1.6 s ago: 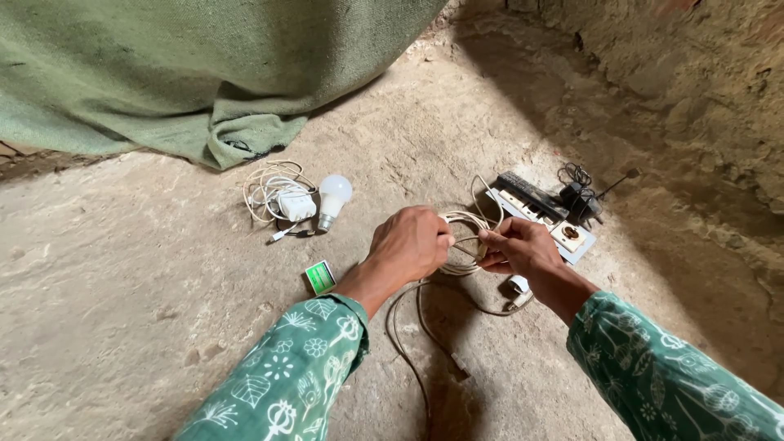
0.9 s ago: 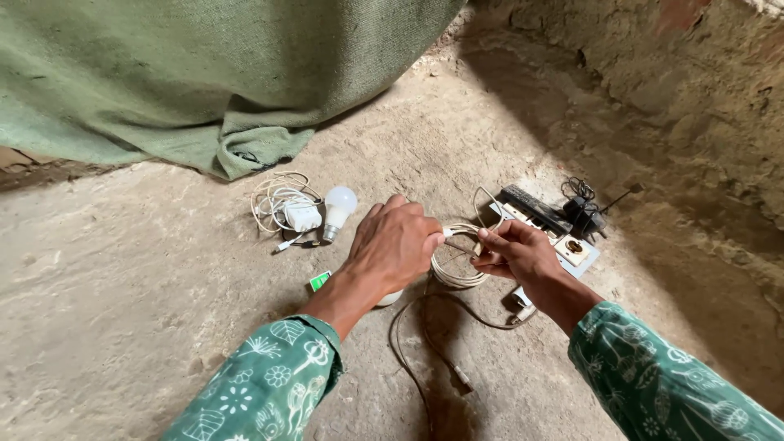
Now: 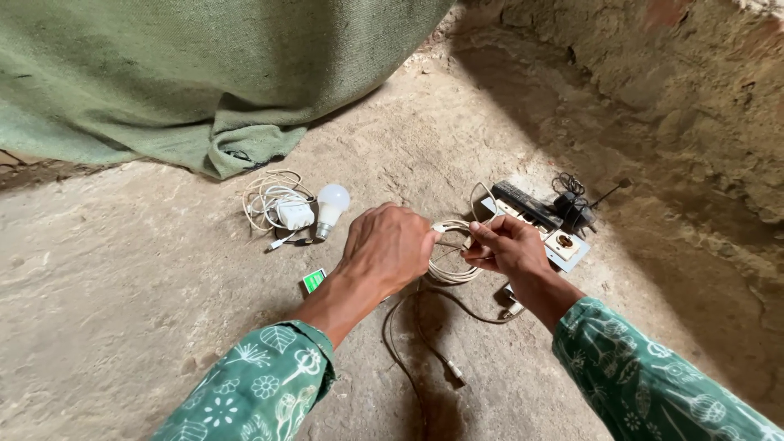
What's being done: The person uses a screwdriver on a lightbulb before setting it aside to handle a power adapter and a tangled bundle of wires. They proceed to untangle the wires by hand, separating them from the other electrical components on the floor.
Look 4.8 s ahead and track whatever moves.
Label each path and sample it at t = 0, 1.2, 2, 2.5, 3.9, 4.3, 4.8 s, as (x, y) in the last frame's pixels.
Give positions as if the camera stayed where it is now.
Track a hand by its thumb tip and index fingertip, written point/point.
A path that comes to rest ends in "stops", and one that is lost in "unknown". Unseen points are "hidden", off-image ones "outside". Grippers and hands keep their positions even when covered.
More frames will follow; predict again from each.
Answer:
cream coiled cable: (454, 251) (457, 249) (455, 248) (457, 253) (460, 187) (453, 182) (461, 188)
white USB cable: hidden hidden hidden hidden (504, 244) (459, 244) (426, 251)
left hand: (433, 235)/(411, 252) (446, 220)/(430, 234) (415, 227)/(400, 234) (430, 272)/(422, 253) (429, 194)/(437, 197) (410, 176)/(416, 180) (429, 180)/(423, 178)
right hand: (478, 227)/(478, 236) (498, 196)/(489, 201) (485, 213)/(483, 219) (521, 251)/(529, 233) (498, 163)/(483, 171) (497, 181)/(495, 158) (495, 184)/(484, 186)

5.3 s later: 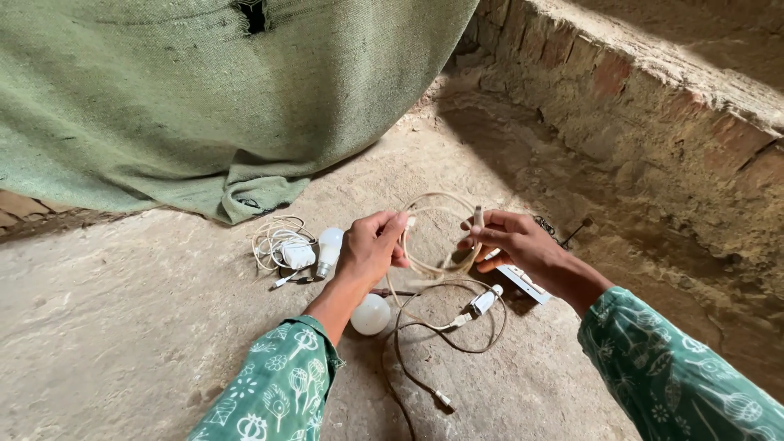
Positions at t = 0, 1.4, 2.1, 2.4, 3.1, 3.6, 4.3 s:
cream coiled cable: (440, 234) (472, 253) (527, 250) stops
white USB cable: (410, 312) (426, 360) (426, 360) (429, 354) (410, 305) (427, 337) (469, 250)
left hand: (405, 215)/(409, 234) (434, 253)/(441, 266) (435, 286)/(438, 278) (425, 322)/(422, 292) (411, 265)/(418, 262) (391, 253)/(408, 267) (441, 290)/(437, 295)
right hand: (477, 232)/(465, 234) (504, 249)/(504, 235) (556, 274)/(563, 257) (484, 308)/(480, 288) (450, 275)/(441, 288) (455, 266)/(434, 279) (484, 223)/(485, 221)

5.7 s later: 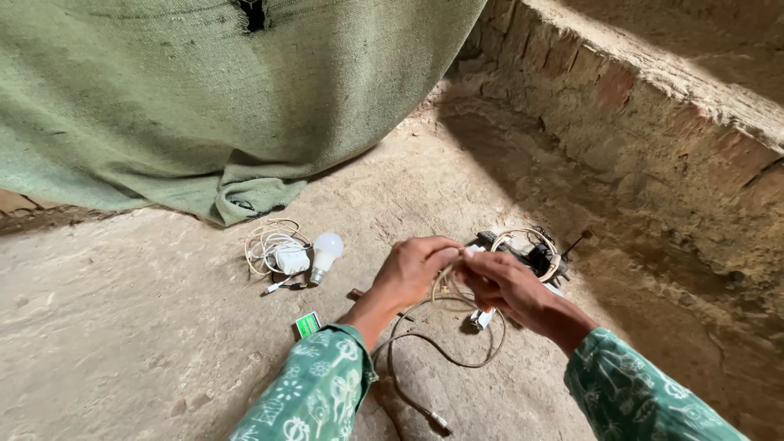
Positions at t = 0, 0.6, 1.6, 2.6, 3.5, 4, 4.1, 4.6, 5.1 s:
white USB cable: (451, 282) (472, 271) (457, 266) (466, 269) (528, 251) (536, 247) stops
gray-brown cable: (439, 348) (439, 348) (439, 348) (439, 348) (439, 348) (462, 342) (461, 338) (461, 259) (443, 319)
left hand: (453, 256)/(459, 254) (453, 255)/(462, 254) (456, 259)/(460, 249) (445, 239)/(438, 236) (448, 290)/(453, 294) (411, 322)/(415, 305) (414, 314)/(416, 305) (455, 263)/(458, 277) (434, 254)/(449, 259)
right hand: (474, 254)/(463, 283) (500, 234)/(487, 263) (487, 233)/(469, 263) (489, 227)/(481, 252) (542, 249)/(548, 247) (465, 297)/(456, 292) (456, 303)/(447, 291) (495, 221)/(472, 232) (447, 247)/(424, 269)

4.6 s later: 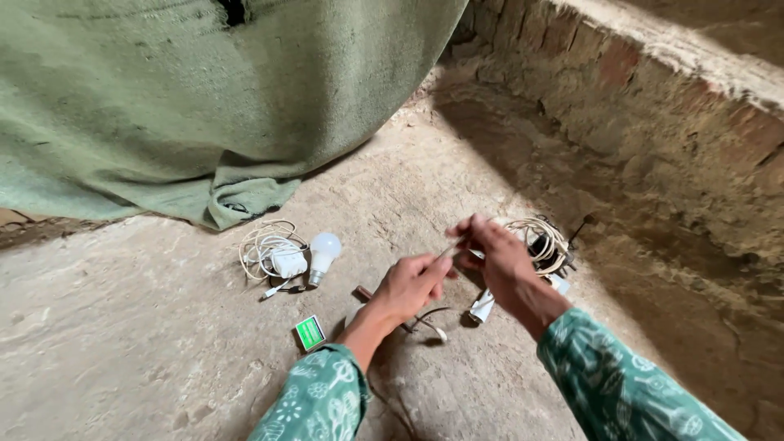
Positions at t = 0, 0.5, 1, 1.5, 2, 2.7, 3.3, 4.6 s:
gray-brown cable: (443, 263) (425, 328) (407, 331) (480, 259) (431, 209) (457, 206) (441, 281) (438, 274)
left hand: (446, 262)/(450, 277) (423, 254)/(439, 259) (423, 228)/(440, 251) (462, 278)/(445, 293) (424, 233)/(422, 256) (437, 252)/(433, 274) (437, 241)/(434, 252) (422, 249)/(435, 241)
right hand: (486, 216)/(463, 228) (436, 247)/(414, 270) (443, 236)/(436, 268) (539, 178)/(530, 159) (494, 182)/(469, 209) (510, 154)/(483, 178) (460, 231)/(474, 273) (459, 239)/(457, 244)

